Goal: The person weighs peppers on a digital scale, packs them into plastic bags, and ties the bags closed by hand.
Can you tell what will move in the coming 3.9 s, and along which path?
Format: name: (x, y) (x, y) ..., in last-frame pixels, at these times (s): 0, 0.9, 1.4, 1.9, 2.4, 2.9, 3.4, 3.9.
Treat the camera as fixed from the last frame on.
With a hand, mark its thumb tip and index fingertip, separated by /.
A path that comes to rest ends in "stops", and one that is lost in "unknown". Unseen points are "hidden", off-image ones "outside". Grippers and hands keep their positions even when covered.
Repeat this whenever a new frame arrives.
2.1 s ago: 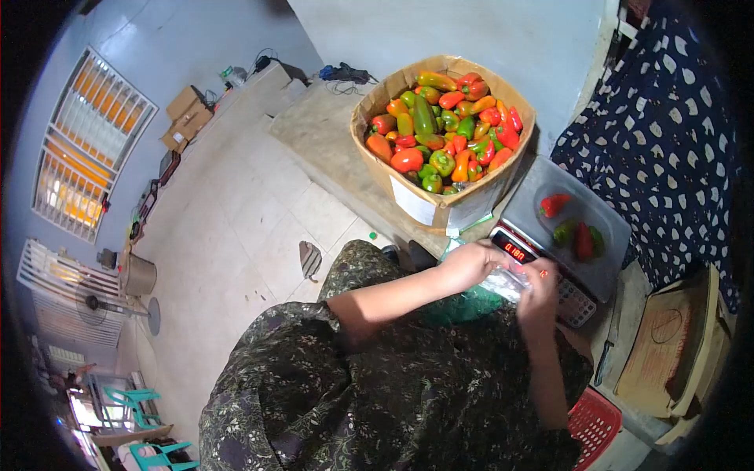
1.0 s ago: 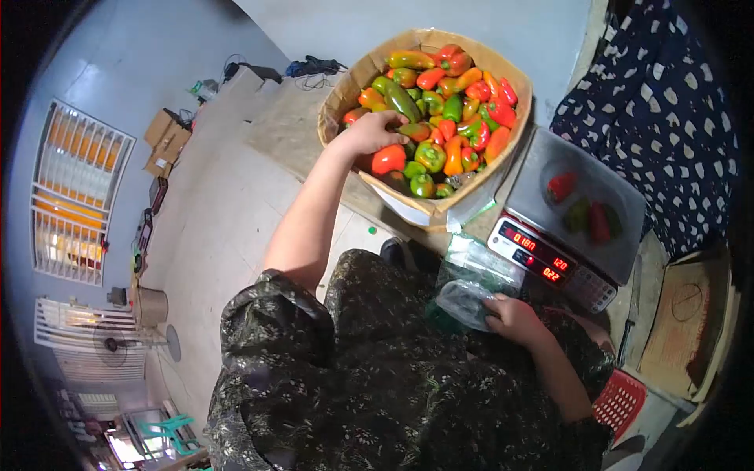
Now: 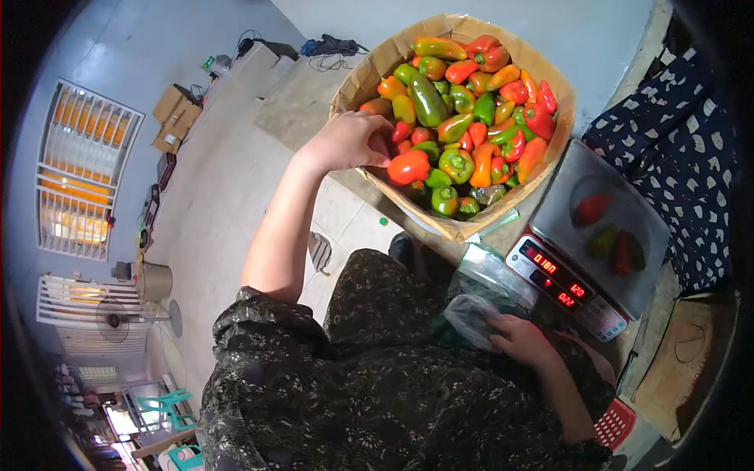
small red-orange pepper: (461, 71) (461, 71) (461, 71) (461, 71) (461, 71) (461, 71) (456, 58) (450, 42)
left hand: (383, 156)/(387, 127) (308, 86)/(340, 75) (476, 180)/(496, 151) (457, 110)/(453, 104) (552, 122)/(540, 83) (552, 143)/(545, 107) (468, 75)/(456, 59) (446, 25)/(470, 30)

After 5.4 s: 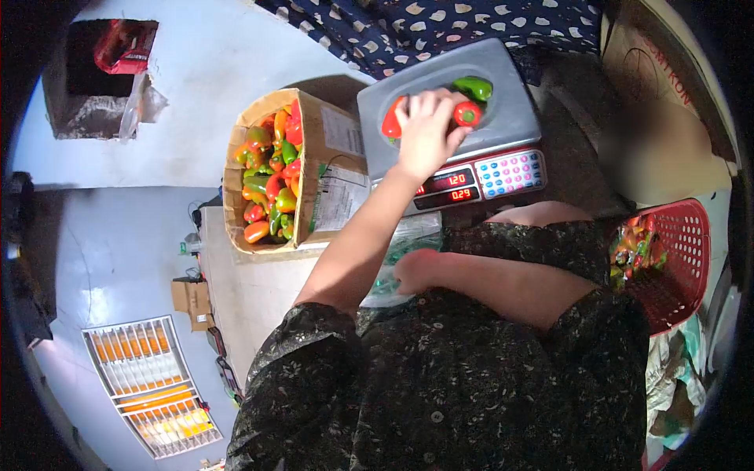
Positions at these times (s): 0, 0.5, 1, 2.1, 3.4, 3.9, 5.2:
clear plastic bag: (386, 286) (380, 291) (385, 292) (431, 142) (378, 157) (398, 149) (388, 147)
red-orange pointed pepper: (394, 118) (394, 118) (394, 118) (376, 108) (382, 133) (395, 131) (395, 131)
light green pepper: (421, 127) (421, 127) (421, 127) (421, 127) (421, 127) (421, 127) (405, 141)
deep red pepper: hidden (229, 162) (259, 164) hidden hidden hidden hidden
small red-orange pepper: (465, 114) (457, 96) stops
left hand: (464, 131)/(462, 101) (244, 153)/(229, 159) (271, 156)/(252, 155) (377, 119)/(368, 107) (391, 145)/(377, 129) (368, 141)/(367, 130) (413, 151)/(397, 141)
right hand: (401, 295)/(406, 283) (403, 295)/(408, 286) (406, 279)/(403, 276) (477, 137)/(456, 127) (384, 201)/(360, 177) (399, 188)/(384, 167) (391, 198)/(367, 165)

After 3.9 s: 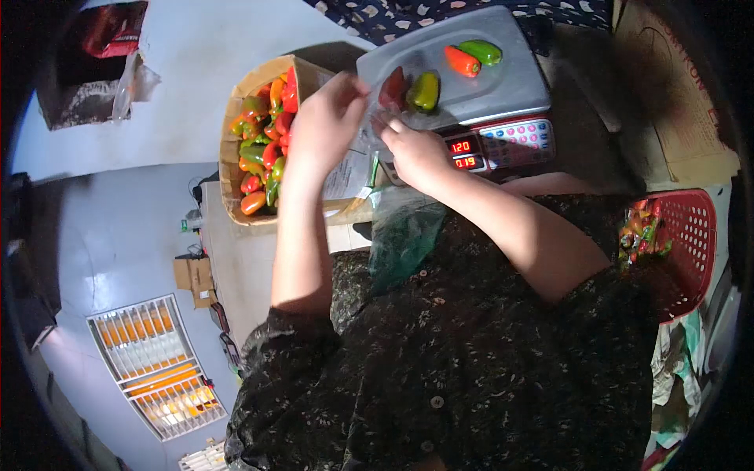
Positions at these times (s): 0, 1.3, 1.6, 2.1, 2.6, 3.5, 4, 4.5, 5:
clear plastic bag: (398, 112) (388, 111) (392, 106) (377, 115) (404, 124) (409, 93) (414, 85) (416, 109) (401, 96)
light green pepper: (423, 91) (406, 106) (410, 102) (409, 71) stops
dark green pepper: (481, 52) (481, 52) (481, 52) (481, 52) (481, 52) (481, 52) (481, 52) (481, 52) (497, 56)
small red-orange pepper: (462, 61) (462, 61) (462, 61) (468, 60) (449, 39) (444, 93) (450, 87) (431, 92) (431, 92)
left hand: (366, 103)/(365, 91) (415, 116)/(398, 105) (408, 119)/(399, 93) (485, 84)/(466, 56) (447, 53)/(433, 40) (432, 101)/(442, 81) (430, 102)/(441, 78) (425, 70)/(428, 67) (500, 72)/(510, 55)
right hand: (400, 153)/(384, 132) (391, 164)/(365, 129) (393, 154)/(365, 115) (381, 161)/(374, 147) (400, 160)/(385, 140) (403, 150)/(368, 116) (405, 136)/(373, 103) (437, 81)/(421, 48) (394, 144)/(387, 133)

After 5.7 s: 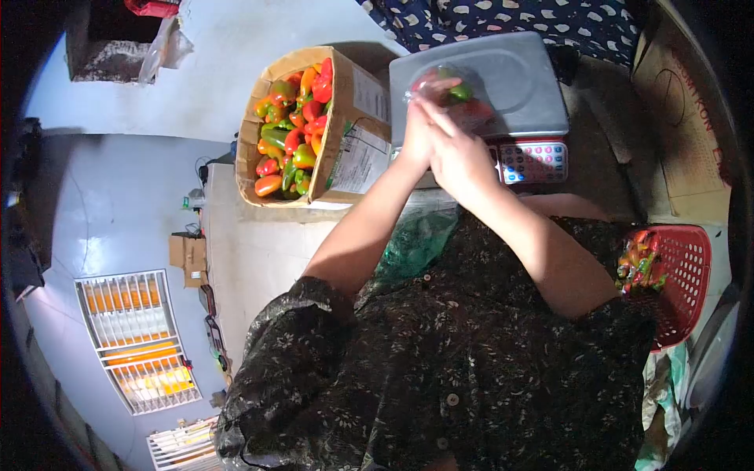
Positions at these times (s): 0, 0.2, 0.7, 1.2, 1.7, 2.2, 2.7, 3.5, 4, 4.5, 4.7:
clear plastic bag: (445, 99) (442, 96) (433, 89) (464, 121) (437, 133) (438, 133) (434, 172) (449, 208) (439, 242) (421, 242) (421, 236)
red-orange pointed pepper: (424, 81) (424, 81) (424, 81) (454, 160) (423, 197) (422, 195) (406, 221) (442, 259) (432, 286) (443, 223) (447, 194)
light green pepper: (454, 79) (454, 79) (454, 79) (456, 124) (456, 168) (452, 163) (444, 194) (478, 241) (464, 277) (447, 273) (438, 270)
dark green pepper: (459, 91) (469, 92) (462, 87) (482, 134) (467, 125) (465, 129) (449, 155) (487, 216) hidden hidden hidden
small red-orange pepper: (474, 112) (474, 112) (474, 112) (451, 198) (418, 134) (412, 159) (399, 191) (443, 228) (432, 266) (423, 261) hidden
left hand: (460, 109)/(453, 81) (464, 105)/(466, 77) (373, 146)/(367, 107) (463, 98)/(472, 100) (439, 70)/(451, 69) (425, 133)/(430, 117) (419, 151)/(421, 131) (416, 167)/(429, 159) (435, 282)/(439, 253) (422, 273)/(430, 251) (421, 267)/(425, 251)
right hand: (438, 149)/(415, 105) (423, 166)/(397, 126) (440, 145)/(401, 106) (497, 106)/(490, 68) (467, 146)/(435, 151) (459, 148)/(441, 142) (460, 164)/(434, 166) (435, 183)/(438, 200) (421, 236)/(438, 242) (413, 236)/(422, 234) (414, 228)/(418, 228)

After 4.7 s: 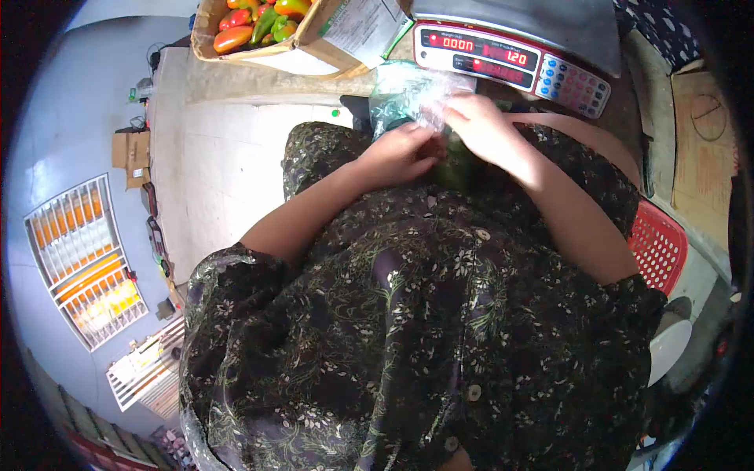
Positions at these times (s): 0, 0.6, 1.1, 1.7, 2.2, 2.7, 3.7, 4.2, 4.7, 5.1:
clear plastic bag: (438, 124) outside outside outside (608, 27) outside (564, 22) (585, 30) (547, 16) (555, 15)
red-orange pointed pepper: (524, 78) outside (563, 2) (557, 5) outside hidden outside (483, 10) (491, 39) outside
light green pepper: (454, 171) (579, 2) (582, 7) (586, 22) (503, 86) outside (514, 60) hidden hidden hidden
dark green pepper: hidden hidden hidden outside (534, 76) (579, 22) (560, 56) (536, 15) outside (532, 81)
small red-orange pepper: hidden hidden hidden hidden hidden outside outside (540, 12) (517, 11) (503, 21)
left hand: (427, 162)/(437, 144) outside outside outside unknown
right hand: (438, 110)/(438, 112) outside outside outside (494, 32)/(473, 22) (528, 3)/outside outside outside/(541, 6) outside outside/(484, 5)

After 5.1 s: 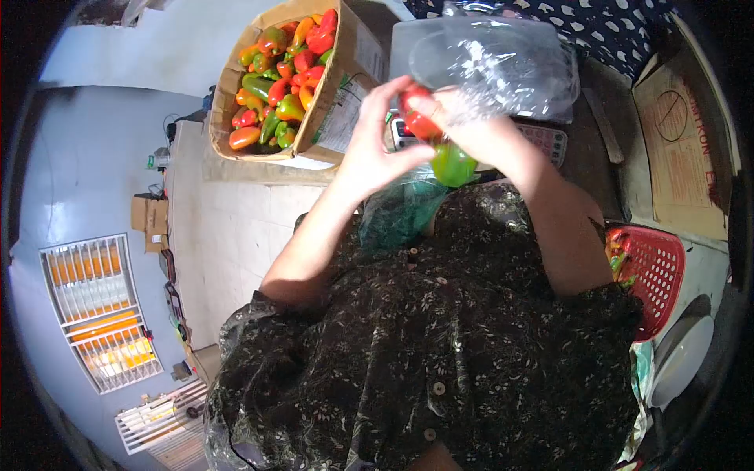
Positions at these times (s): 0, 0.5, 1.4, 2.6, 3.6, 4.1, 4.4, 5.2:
clear plastic bag: (465, 100) (424, 128) (422, 204) (470, 226) (467, 148) (462, 161) (401, 203) (442, 256)
red-orange pointed pepper: (411, 100) (419, 191) hidden (404, 211) (434, 183) (411, 241) (423, 256) (461, 281)
light green pepper: hidden (468, 202) hidden hidden (400, 127) hidden hidden hidden
dark green pepper: (454, 164) hidden hidden (441, 209) (434, 118) (468, 221) hidden hidden
small red-orange pepper: (423, 122) hidden hidden (423, 173) (442, 159) (436, 221) (421, 222) (441, 253)
left hand: (433, 154)/(403, 79) (437, 152)/(442, 147) (471, 159)/(461, 137) (403, 185)/(444, 208) (396, 176)/(365, 123) (440, 196)/(417, 128) (337, 125)/(339, 136) (379, 238)/(390, 219)
right hand: (415, 97)/(413, 108) (437, 174)/(410, 143) (359, 264)/(368, 269) (418, 150)/(425, 136) (454, 97)/(446, 123) (412, 168)/(401, 179) (401, 189)/(397, 212) (409, 231)/(408, 248)

